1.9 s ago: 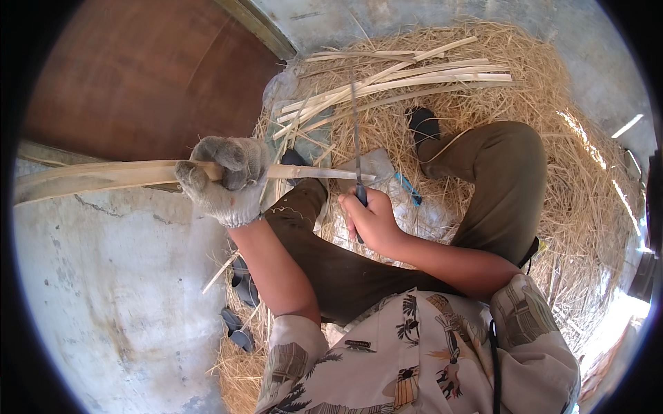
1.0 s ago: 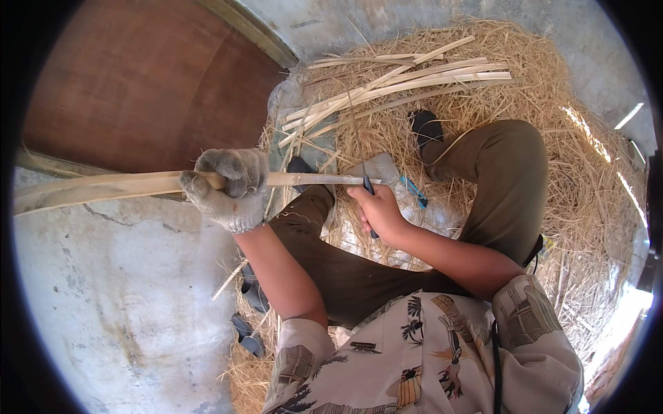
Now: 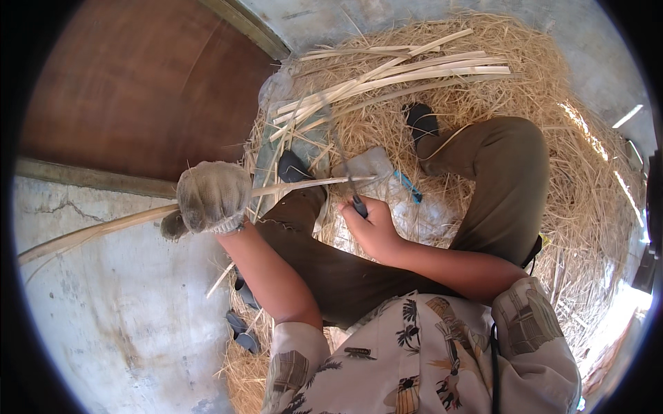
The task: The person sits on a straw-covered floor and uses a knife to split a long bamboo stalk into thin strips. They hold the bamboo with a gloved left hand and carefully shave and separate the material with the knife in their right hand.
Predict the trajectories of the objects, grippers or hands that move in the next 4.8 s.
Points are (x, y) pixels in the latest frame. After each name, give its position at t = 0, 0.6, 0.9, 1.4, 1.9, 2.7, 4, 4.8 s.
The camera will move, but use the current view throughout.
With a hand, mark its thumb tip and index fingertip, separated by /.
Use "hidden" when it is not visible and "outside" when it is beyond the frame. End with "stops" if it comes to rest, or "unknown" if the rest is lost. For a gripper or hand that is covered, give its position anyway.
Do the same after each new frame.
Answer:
long bamboo strip: (168, 210) (172, 208) (169, 208) (169, 199) (165, 184) (153, 171) (150, 181) (150, 193)
long dark knife: (347, 174) (350, 205) (344, 157) (315, 168) (324, 168) (343, 163) (365, 200) (365, 183)
left hand: (161, 245)/(197, 225) (167, 247)/(206, 223) (166, 245)/(205, 219) (160, 226)/(204, 210) (163, 202)/(208, 179) (158, 166)/(201, 151) (154, 177)/(191, 172) (154, 201)/(195, 200)
right hand: (343, 210)/(353, 227) (347, 217)/(358, 230) (343, 209)/(352, 225) (338, 218)/(349, 228) (341, 213)/(351, 225) (344, 204)/(352, 219) (358, 209)/(364, 225) (365, 201)/(374, 215)

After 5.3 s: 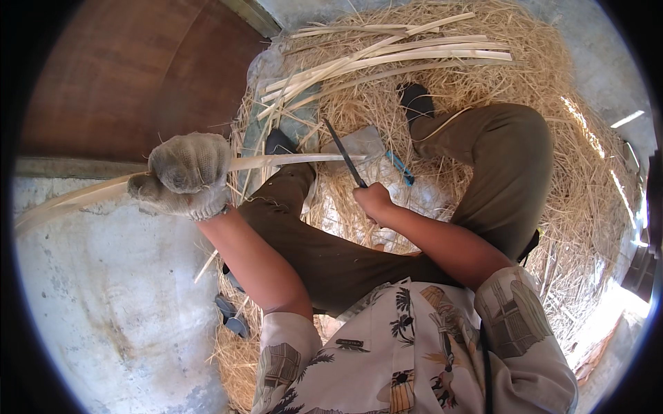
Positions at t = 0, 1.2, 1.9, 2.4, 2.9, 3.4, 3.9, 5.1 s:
long bamboo strip: (124, 184) (136, 191) (127, 176) (126, 179) (198, 203) (177, 272) (174, 241) (129, 164)
long dark knife: (347, 158) (360, 157) (353, 167) (322, 152) (313, 157) (347, 161) (375, 166) (337, 132)
left hand: (127, 192)/(175, 189) (130, 223)/(169, 207) (125, 194)/(170, 183) (126, 198)/(170, 184) (98, 278)/(135, 278) (113, 374)/(142, 370) (97, 343)/(137, 324) (140, 136)/(188, 136)
right hand: (353, 188)/(361, 201) (354, 176)/(362, 187) (356, 185)/(364, 194) (345, 191)/(352, 195) (349, 187)/(352, 186) (356, 184)/(361, 189) (369, 183)/(369, 192) (337, 177)/(345, 192)

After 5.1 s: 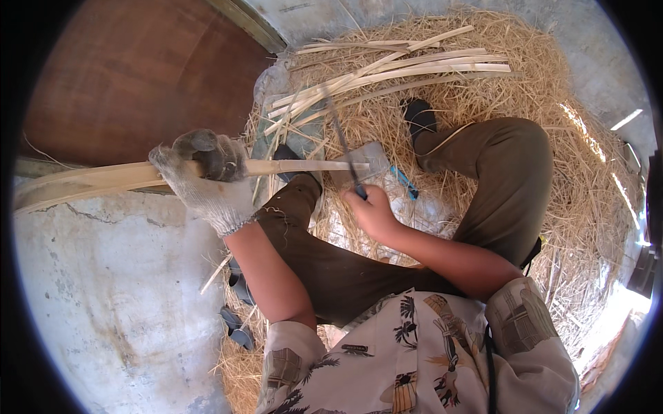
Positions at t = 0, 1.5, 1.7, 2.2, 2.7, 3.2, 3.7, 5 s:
long bamboo strip: (145, 174) (158, 177) (153, 177) (156, 178) (161, 177) (174, 183) (171, 177) (162, 180)
long dark knife: (344, 148) (332, 160) (342, 179) (350, 179) (366, 186) (347, 170) (361, 158) (340, 157)
left hand: (156, 148)/(202, 150) (160, 157)/(214, 152) (157, 158)/(214, 162) (159, 158)/(222, 161) (166, 159)/(226, 161) (172, 164)/(225, 149) (177, 151)/(218, 150) (164, 155)/(216, 162)
right hand: (344, 192)/(352, 206) (337, 202)/(348, 216) (331, 193)/(340, 209) (339, 193)/(349, 208) (349, 193)/(357, 205) stops

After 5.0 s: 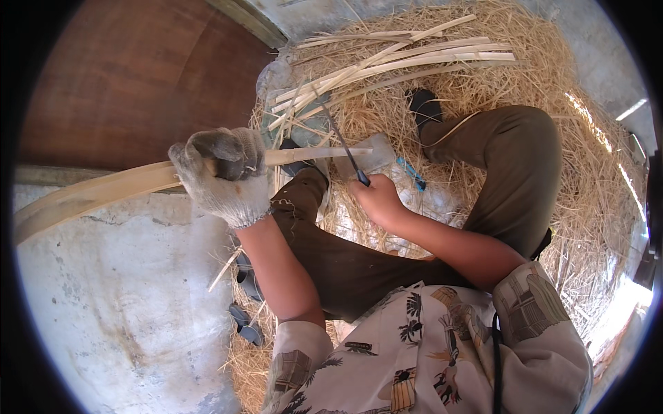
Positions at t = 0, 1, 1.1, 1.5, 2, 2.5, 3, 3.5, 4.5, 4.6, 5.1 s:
long bamboo strip: (164, 176) (165, 203) (170, 198) (171, 194) (170, 193) (170, 185) (179, 164) (179, 181) (211, 206) (220, 203) (188, 188)
long dark knife: (346, 148) (365, 137) (359, 188) (354, 148) (356, 168) (361, 154) (373, 130) (377, 126) (377, 115) (355, 164) (374, 175)
left hand: (165, 151)/(219, 156) (172, 222)/(217, 202) (176, 215)/(220, 196) (174, 206)/(223, 196) (172, 205)/(223, 196) (181, 196)/(228, 189) (177, 156)/(223, 162) (180, 182)/(230, 178) (210, 224)/(264, 199) (221, 208)/(258, 180) (190, 190)/(241, 184)
right hand: (353, 183)/(362, 199) (352, 194)/(361, 211) (357, 206)/(367, 219) (353, 195)/(360, 209) (355, 200)/(364, 211) (358, 190)/(368, 200) (365, 166)/(379, 180) (362, 172)/(370, 183) (355, 185)/(363, 200) (358, 189)/(367, 200) (365, 182)/(372, 192)

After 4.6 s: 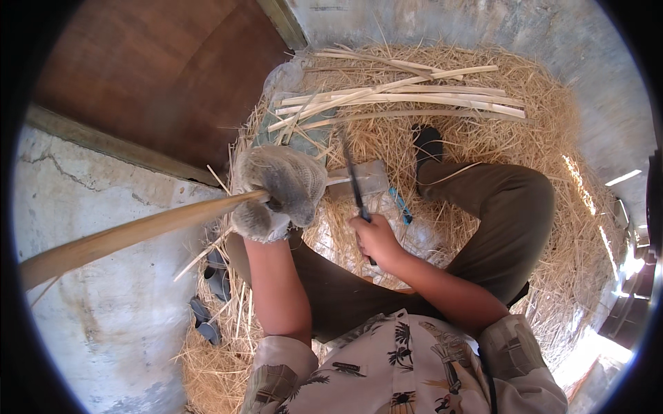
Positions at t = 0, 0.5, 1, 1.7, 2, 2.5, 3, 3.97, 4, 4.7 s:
long bamboo strip: (224, 205) (195, 182) (197, 130) (218, 116) (226, 153) (220, 148) (209, 142) (239, 98) (234, 102) (208, 150)
long dark knife: (355, 188) (370, 202) (347, 172) (363, 159) (367, 165) (361, 184) (399, 135) (360, 181) (361, 183) (373, 143)
left hand: (226, 212)/(267, 189) (200, 186)/(254, 192) (224, 120)/(243, 151) (238, 111)/(256, 144) (241, 154)/(267, 136) (239, 155)/(273, 143) (236, 138)/(263, 134) (257, 94)/(288, 119) (259, 98)/(290, 123) (238, 145)/(250, 170)
right hand: (354, 214)/(360, 226) (359, 208)/(364, 219) (343, 210)/(355, 221) (351, 198)/(364, 210) (358, 201)/(366, 215) (363, 202)/(368, 214) (376, 177)/(383, 195) (356, 202)/(368, 212) (355, 208)/(367, 216) (362, 193)/(366, 208)

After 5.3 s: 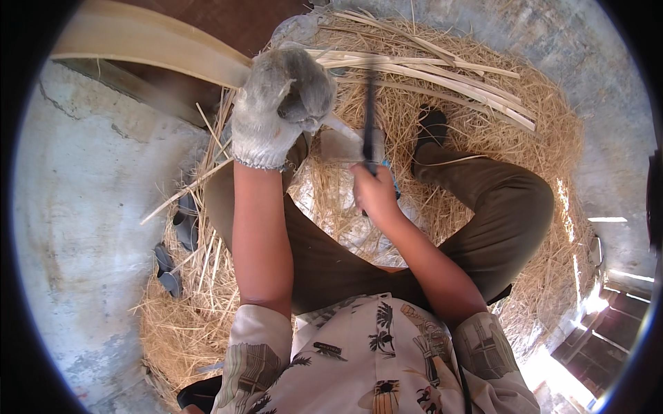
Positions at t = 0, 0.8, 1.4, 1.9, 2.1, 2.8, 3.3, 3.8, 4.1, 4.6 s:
long bamboo strip: (232, 68) (212, 85) (220, 85) (219, 86) (212, 80) (212, 97) (187, 101) (196, 108) (185, 99) (215, 103)
long dark knife: (369, 132) (381, 111) (374, 126) (350, 137) (349, 146) (354, 155) (354, 155) (358, 155) (338, 119) (355, 134)
left hand: (253, 82)/(279, 56) (230, 98)/(264, 71) (208, 96)/(278, 94) (212, 85)/(276, 74) (221, 95)/(283, 79) (218, 66)/(260, 89) (226, 52)/(253, 89) (224, 65)/(255, 85) (219, 63)/(249, 79) (255, 71)/(272, 84)
right hand: (350, 167)/(358, 182) (353, 160)/(356, 183) (347, 173)/(353, 190) (343, 172)/(346, 190) (341, 173)/(348, 187) (347, 165)/(352, 183) (350, 162)/(358, 179) (356, 168)/(361, 177) (342, 161)/(349, 177) (351, 170)/(353, 185)

